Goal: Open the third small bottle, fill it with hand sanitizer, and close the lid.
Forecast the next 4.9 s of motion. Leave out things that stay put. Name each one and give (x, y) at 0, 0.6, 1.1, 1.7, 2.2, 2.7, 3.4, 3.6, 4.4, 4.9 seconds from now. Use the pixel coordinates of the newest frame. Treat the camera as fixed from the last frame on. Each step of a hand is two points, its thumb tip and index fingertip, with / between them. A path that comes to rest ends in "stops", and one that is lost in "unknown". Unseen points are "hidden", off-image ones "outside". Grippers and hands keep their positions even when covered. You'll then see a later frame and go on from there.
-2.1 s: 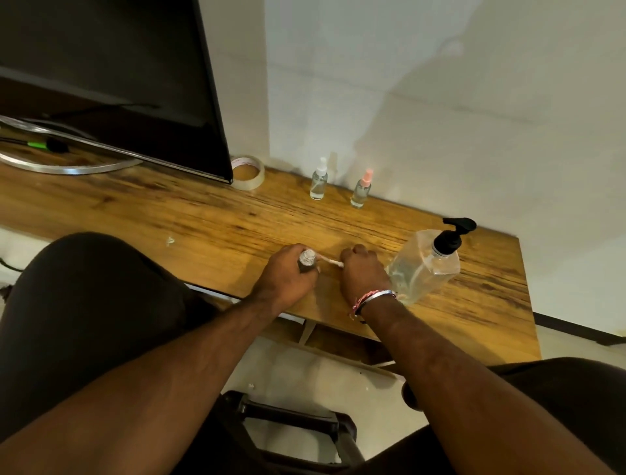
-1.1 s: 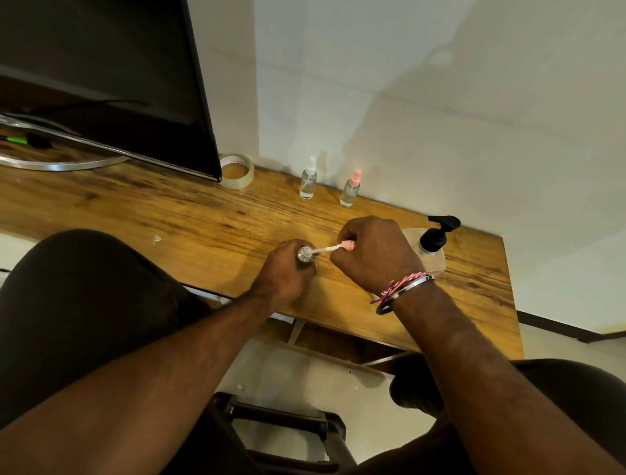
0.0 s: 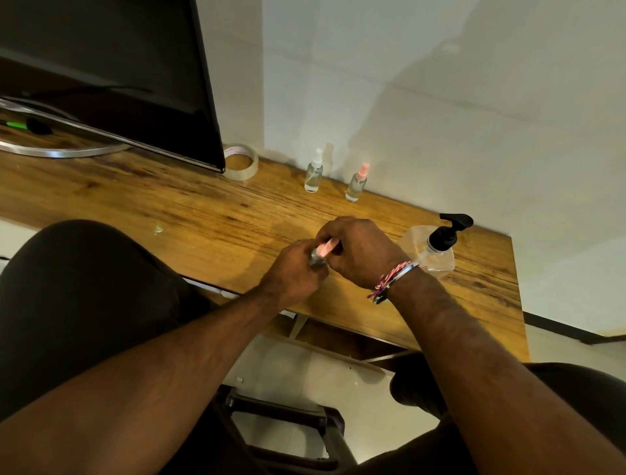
pink pump cap with tube: (326, 248) (325, 242) (325, 240) (322, 238) (321, 238) (322, 236) (322, 234) (324, 236) (324, 234) (321, 227)
left hand: (330, 264)/(333, 251) (332, 267)/(331, 251) (330, 262)/(331, 249) (328, 262)/(329, 245) (330, 259)/(331, 247) (330, 259)/(331, 248) (330, 257)/(329, 243) (330, 257)/(330, 245) (333, 258)/(331, 246) (330, 254)/(329, 239)
right hand: (324, 255)/(316, 242) (315, 260)/(326, 241) (314, 259)/(319, 242) (314, 252)/(327, 238) (314, 248)/(323, 233) (311, 253)/(323, 232) (317, 241)/(321, 236) (309, 245)/(325, 236) (312, 246)/(322, 231) (311, 241)/(319, 231)

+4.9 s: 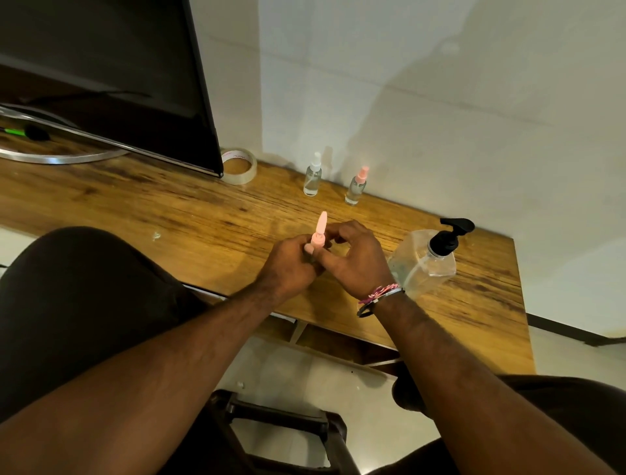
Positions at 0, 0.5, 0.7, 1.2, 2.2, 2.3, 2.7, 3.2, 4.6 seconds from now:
pink pump cap with tube: (320, 232) (326, 223) (324, 226) (323, 223) (326, 227) (327, 223) (326, 219) (333, 225) (331, 217)
left hand: (329, 258)/(328, 243) (337, 251)/(332, 241) (334, 252)/(330, 237) (334, 251)/(331, 241) (334, 254)/(331, 242) (335, 251)/(332, 242) (336, 250)/(330, 238) (335, 252)/(332, 239) (335, 258)/(336, 256)
right hand: (310, 247)/(318, 236) (321, 231)/(327, 219) (317, 238)/(329, 228) (315, 236)/(325, 214) (311, 236)/(330, 231) (313, 234)/(329, 221) (317, 230)/(331, 224) (311, 234)/(332, 222) (319, 230)/(314, 230)

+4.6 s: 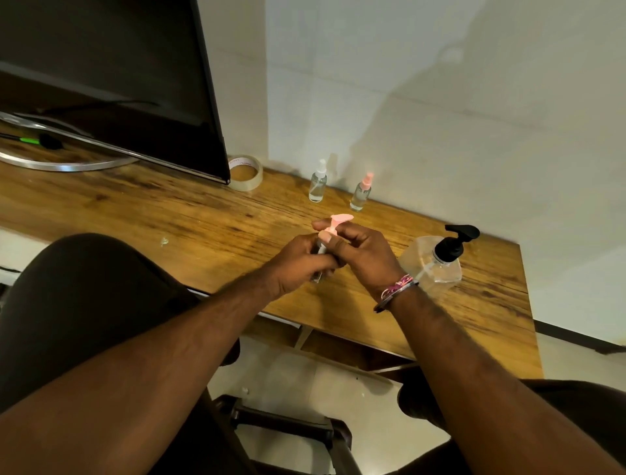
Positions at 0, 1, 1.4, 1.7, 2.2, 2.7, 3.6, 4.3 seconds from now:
small clear bottle: (321, 260) (321, 259) (327, 250) (322, 251) (298, 210) (287, 185) (280, 179) (280, 179)
pink pump cap with tube: (335, 223) (331, 232) (345, 230) (326, 226) (301, 189) (289, 168) (282, 157) (282, 157)
left hand: (340, 264)/(341, 262) (333, 266)/(340, 259) (346, 256)/(331, 239) (330, 257)/(324, 238) (296, 211)/(299, 196) (273, 201)/(273, 193) (270, 207)/(268, 198) (341, 283)/(339, 276)
right hand: (324, 236)/(319, 236) (316, 241)/(311, 232) (325, 232)/(340, 227) (321, 261)/(324, 226) (290, 216)/(303, 193) (277, 186)/(291, 174) (271, 183)/(285, 180) (350, 283)/(356, 274)

